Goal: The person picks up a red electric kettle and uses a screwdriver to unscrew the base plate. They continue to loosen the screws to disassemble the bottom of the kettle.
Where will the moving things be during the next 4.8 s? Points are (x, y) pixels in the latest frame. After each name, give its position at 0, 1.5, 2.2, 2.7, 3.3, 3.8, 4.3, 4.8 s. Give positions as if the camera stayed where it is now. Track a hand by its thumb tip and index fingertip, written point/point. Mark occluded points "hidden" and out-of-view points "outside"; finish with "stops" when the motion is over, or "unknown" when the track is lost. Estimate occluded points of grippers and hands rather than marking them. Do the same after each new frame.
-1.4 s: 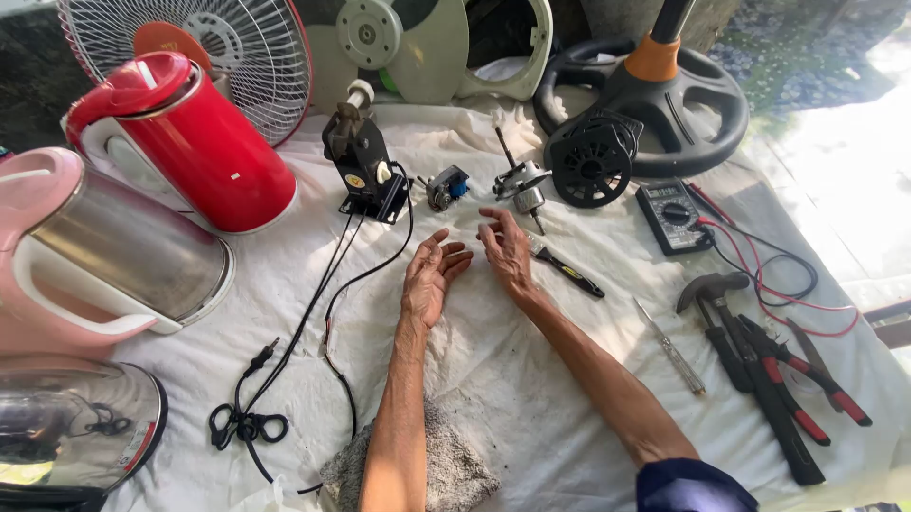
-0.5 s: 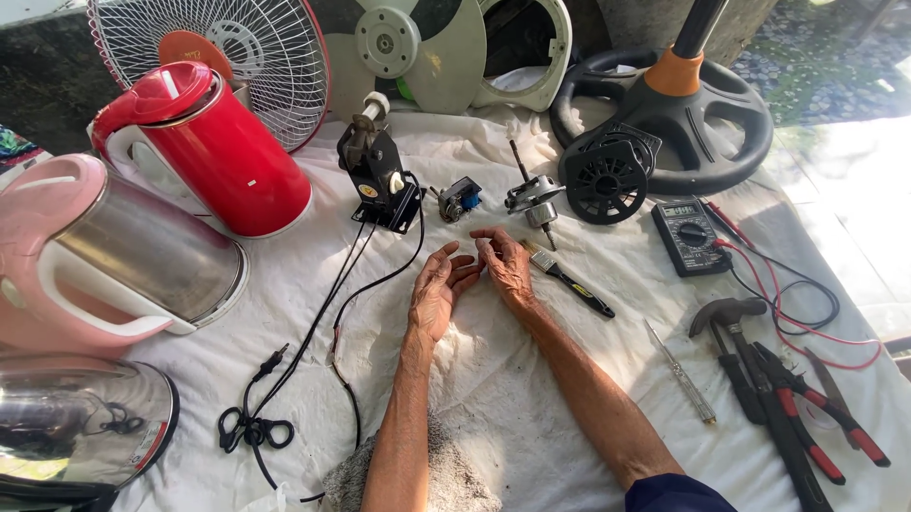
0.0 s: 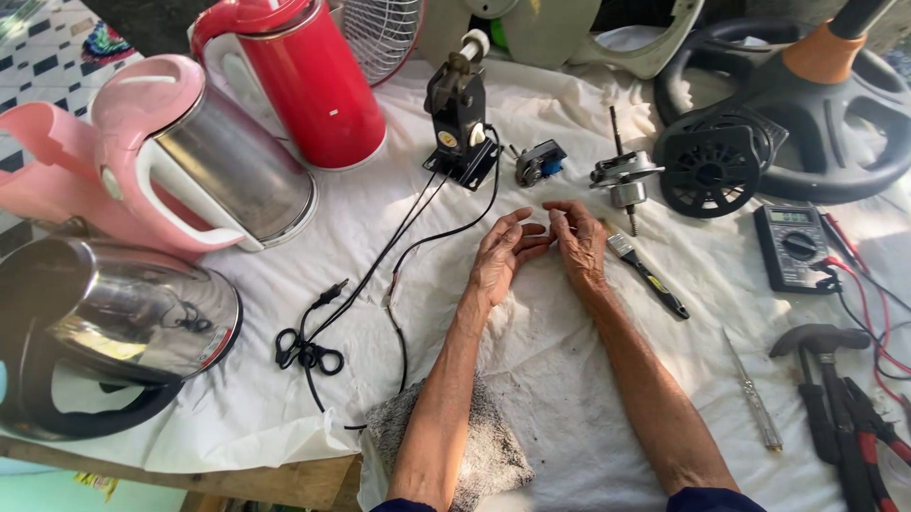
left hand: (520, 223)/(529, 208) (520, 223)/(529, 208) (519, 221)/(528, 207) (521, 221)/(532, 207) (521, 222)/(531, 208) (524, 222)/(533, 206) (470, 193)/(478, 182) (325, 96)/(293, 76)

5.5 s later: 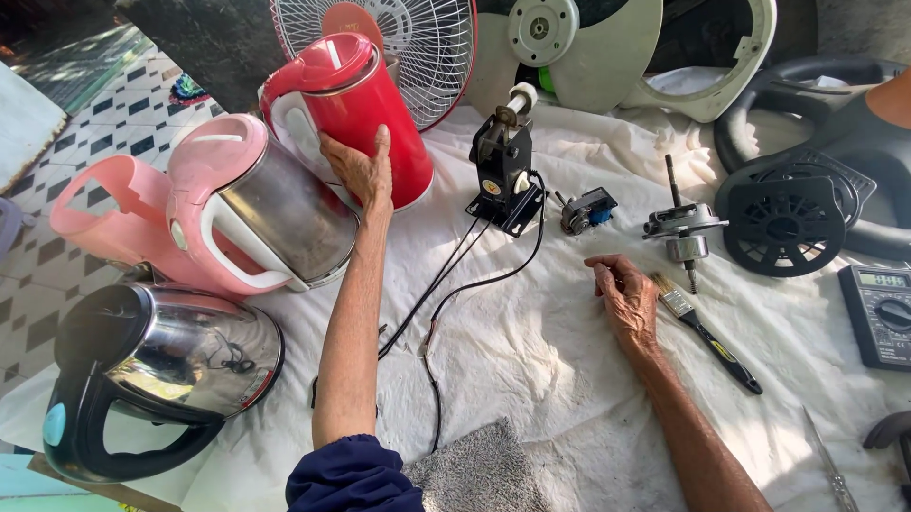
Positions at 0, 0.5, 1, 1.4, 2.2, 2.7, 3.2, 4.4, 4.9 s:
red electric kettle: (359, 122) (358, 114) (367, 112) (367, 117) (382, 117) (393, 125) (396, 132) (527, 286) (547, 297)
left hand: (381, 124)/(319, 130) (395, 124)/(329, 126) (389, 140)/(340, 121) (309, 87)/(257, 73) (335, 84)/(302, 66) (362, 86)/(306, 86) (370, 139)/(347, 139) (512, 226)/(519, 208) (521, 240)/(526, 214)

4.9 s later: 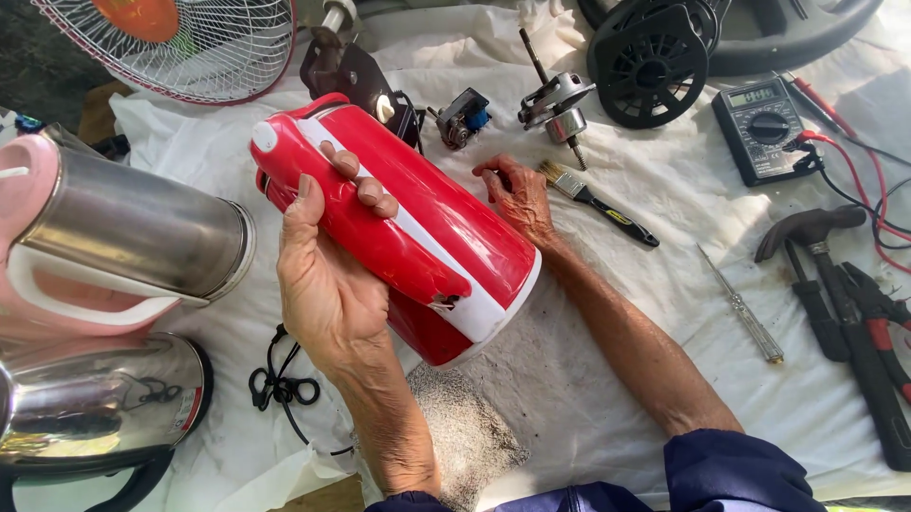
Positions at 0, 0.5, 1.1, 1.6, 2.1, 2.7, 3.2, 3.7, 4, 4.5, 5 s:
red electric kettle: (406, 228) (412, 230) (419, 227) (411, 225) (405, 229) (396, 227) (407, 223) (377, 233) (372, 235) stops
left hand: (311, 184)/(322, 151) (340, 189)/(350, 150) (375, 191)/(392, 166) (361, 191)/(379, 146) (334, 185)/(351, 147) (297, 172)/(319, 137) (318, 172)/(342, 135) (263, 180)/(282, 148) (245, 175)/(274, 152) (231, 180)/(263, 164) (246, 176)/(275, 166)
right hand: (490, 174)/(476, 173) (490, 174)/(474, 176) (476, 183)/(470, 178) (476, 185)/(471, 177) (487, 177)/(473, 176) stops

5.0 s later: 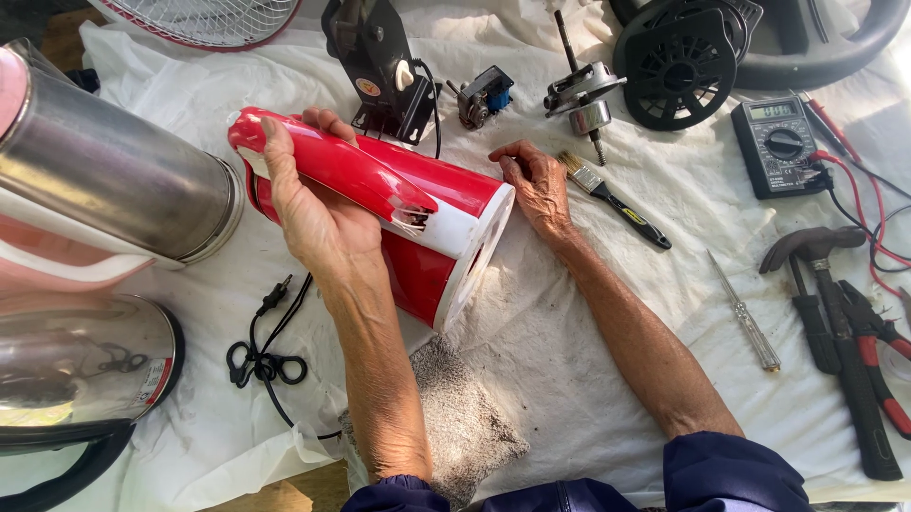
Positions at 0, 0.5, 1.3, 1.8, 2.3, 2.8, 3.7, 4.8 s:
red electric kettle: (382, 213) (382, 210) (387, 203) (388, 202) (384, 205) (385, 202) (382, 207) (415, 211)
left hand: (268, 123)/(296, 117) (267, 121)/(297, 107) (315, 108)/(300, 119) (318, 104)/(277, 75) (303, 102)/(302, 99) (379, 156)/(346, 85) (353, 170)/(350, 112) (368, 158)/(375, 108)
right hand: (509, 162)/(493, 159) (502, 154)/(492, 153) (497, 156)/(487, 155) (490, 170)/(487, 160) (500, 163)/(486, 160) (491, 170)/(486, 159) (500, 164)/(488, 159) (504, 159)/(490, 158)

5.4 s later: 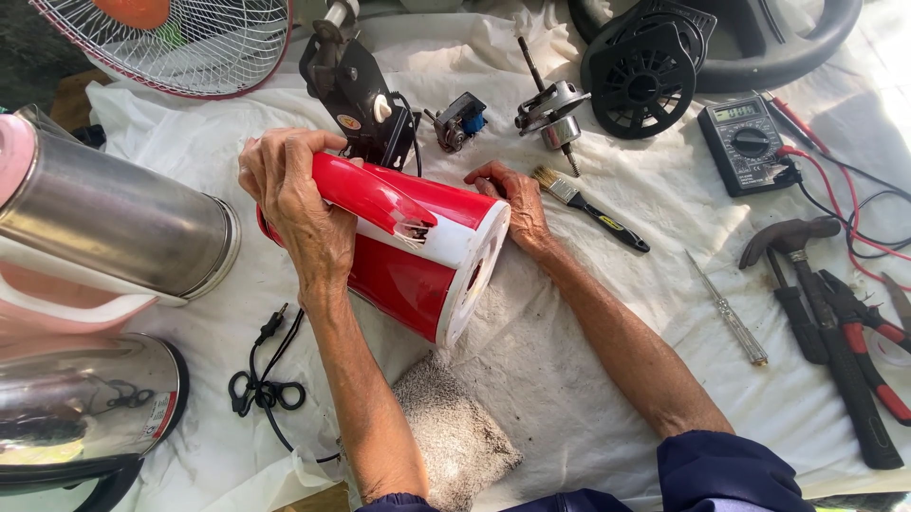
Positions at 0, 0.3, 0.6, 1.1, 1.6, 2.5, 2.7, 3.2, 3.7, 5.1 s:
red electric kettle: (387, 239) (391, 242) (391, 248) (397, 251) (414, 264) (407, 263) (405, 259) (406, 259) (410, 261) (418, 254)
clear-handled screwdriver: (726, 309) (726, 309) (726, 309) (726, 309) (726, 309) (726, 309) (730, 305) (739, 296) (642, 233) (558, 241)
left hand: (358, 160)/(336, 149) (337, 165)/(330, 140) (335, 169)/(319, 159) (350, 164)/(327, 165) (382, 165)/(367, 161) (385, 178)/(370, 160) (388, 167)/(369, 152) (379, 163)/(365, 152) (381, 166)/(369, 150) (408, 151)/(392, 147)
right hand: (477, 178)/(466, 176) (477, 175)/(468, 173) (478, 179)/(469, 177) (478, 176)/(469, 175) (480, 180)/(470, 180) (516, 192)/(506, 190) (632, 225)/(630, 233) (734, 315)/(750, 287) (657, 252)/(658, 236) (556, 244)/(552, 228)

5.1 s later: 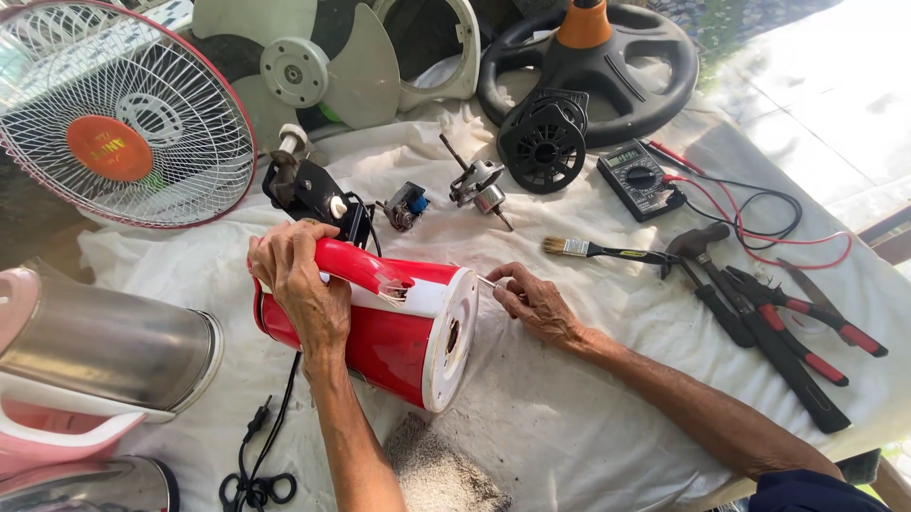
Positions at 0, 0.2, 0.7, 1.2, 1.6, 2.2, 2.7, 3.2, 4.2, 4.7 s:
clear-handled screwdriver: (501, 289) (515, 276) (512, 324) (511, 328) (509, 328) (499, 336) stops
left hand: (349, 237)/(334, 237) (348, 237)/(330, 239) (350, 235)/(329, 233) (331, 246)/(328, 234) (330, 250)/(329, 234) (330, 249)/(327, 233) (329, 251)/(327, 234) (328, 259)/(327, 234) (327, 269)/(326, 233) (329, 268)/(326, 235)
right hand: (498, 291)/(492, 278) (517, 285)/(514, 270) (514, 332)/(502, 319) (518, 327)/(503, 323) (522, 325)/(504, 323) (509, 341)/(499, 340) (504, 345)/(504, 336) (499, 347)/(503, 337) (501, 341)/(488, 352) (502, 337)/(491, 343)

